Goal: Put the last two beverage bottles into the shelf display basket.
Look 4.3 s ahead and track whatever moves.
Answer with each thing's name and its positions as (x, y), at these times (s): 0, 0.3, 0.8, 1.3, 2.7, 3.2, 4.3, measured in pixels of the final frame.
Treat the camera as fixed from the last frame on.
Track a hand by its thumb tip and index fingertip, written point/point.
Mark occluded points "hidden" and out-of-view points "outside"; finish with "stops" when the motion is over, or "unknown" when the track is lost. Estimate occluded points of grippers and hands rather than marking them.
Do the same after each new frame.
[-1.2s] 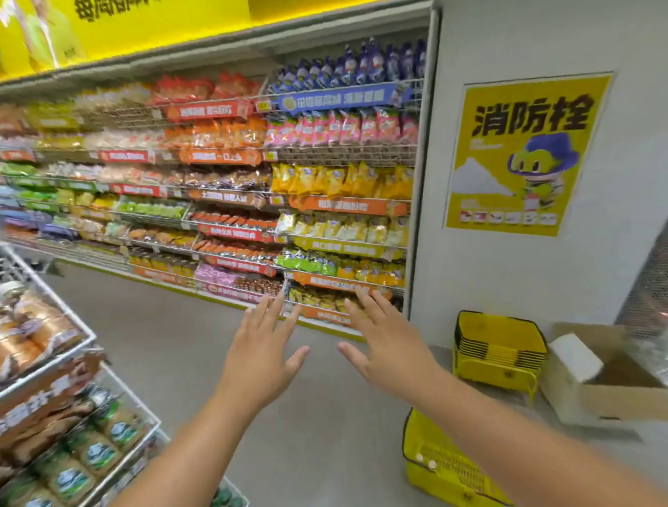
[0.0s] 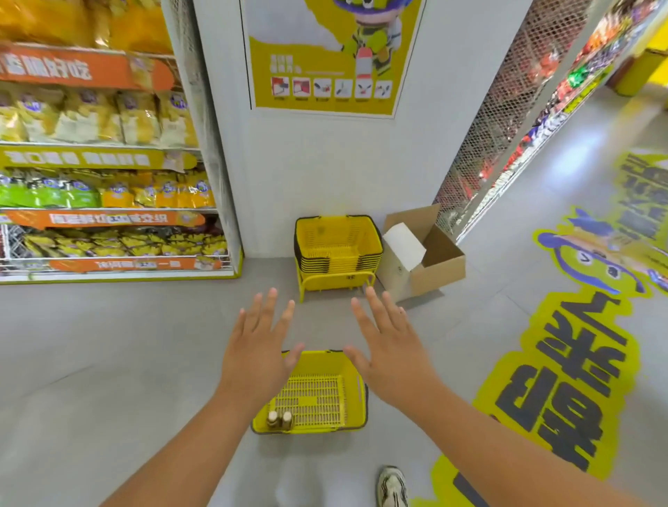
brown Nescafe coffee bottle with white cap: (273, 420) (273, 420) (273, 420) (273, 420) (279, 411) (283, 380) (247, 374)
brown Nescafe coffee bottle with white cap: (287, 421) (287, 421) (287, 421) (287, 421) (295, 409) (308, 375) (366, 267)
left hand: (301, 343)/(288, 306) (295, 342)/(279, 320) (290, 397)/(279, 379) (284, 409)/(278, 389) (284, 408)/(280, 402) (287, 378)/(281, 370) (205, 320)/(142, 283)
right hand: (345, 342)/(356, 302) (335, 342)/(337, 313) (313, 389)/(310, 367) (292, 405)/(285, 382) (293, 411)/(293, 403) (305, 376)/(305, 368) (323, 244)/(309, 231)

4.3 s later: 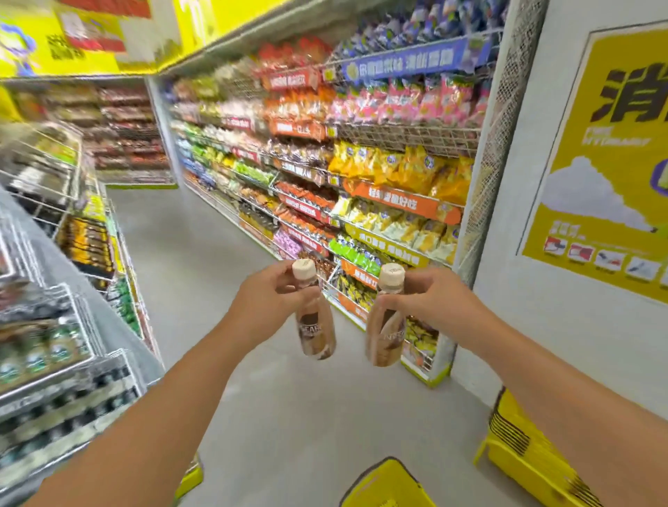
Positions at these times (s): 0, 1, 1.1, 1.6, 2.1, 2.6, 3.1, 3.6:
brown Nescafe coffee bottle with white cap: (313, 316) outside outside outside outside outside outside outside
brown Nescafe coffee bottle with white cap: (386, 320) outside outside outside outside outside outside outside
left hand: (318, 292)/(313, 268) outside outside outside outside outside outside outside
right hand: (378, 298)/(380, 293) outside outside outside outside outside outside outside

